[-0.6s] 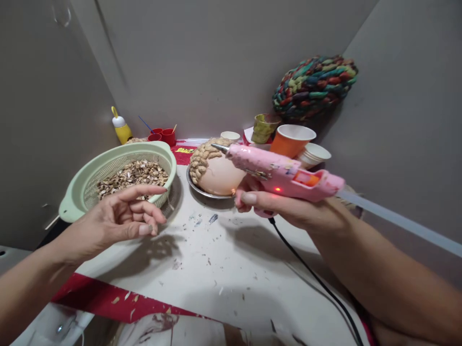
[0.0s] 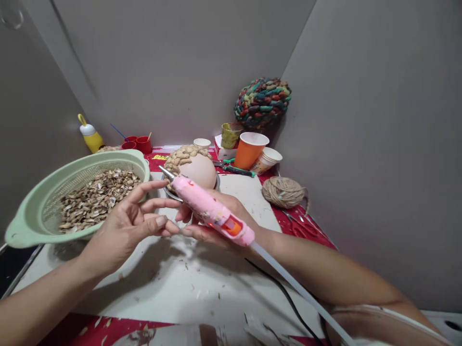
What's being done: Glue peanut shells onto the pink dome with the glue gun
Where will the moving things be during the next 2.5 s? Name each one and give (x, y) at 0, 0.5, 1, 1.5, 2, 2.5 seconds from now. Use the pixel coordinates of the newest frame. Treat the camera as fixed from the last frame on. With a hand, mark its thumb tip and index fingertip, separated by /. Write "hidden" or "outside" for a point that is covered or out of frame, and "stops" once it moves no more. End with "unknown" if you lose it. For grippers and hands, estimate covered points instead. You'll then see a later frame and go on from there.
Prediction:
pink hot glue gun: (207, 207) (200, 220) (206, 210) (212, 200) (223, 190) (237, 178)
left hand: (166, 216)/(165, 186) (177, 218)/(174, 188) (178, 215)/(171, 184) (179, 208)/(169, 179) (188, 218)/(182, 193) (172, 192)/(169, 180)
right hand: (178, 235)/(175, 209) (180, 235)/(189, 226) unknown

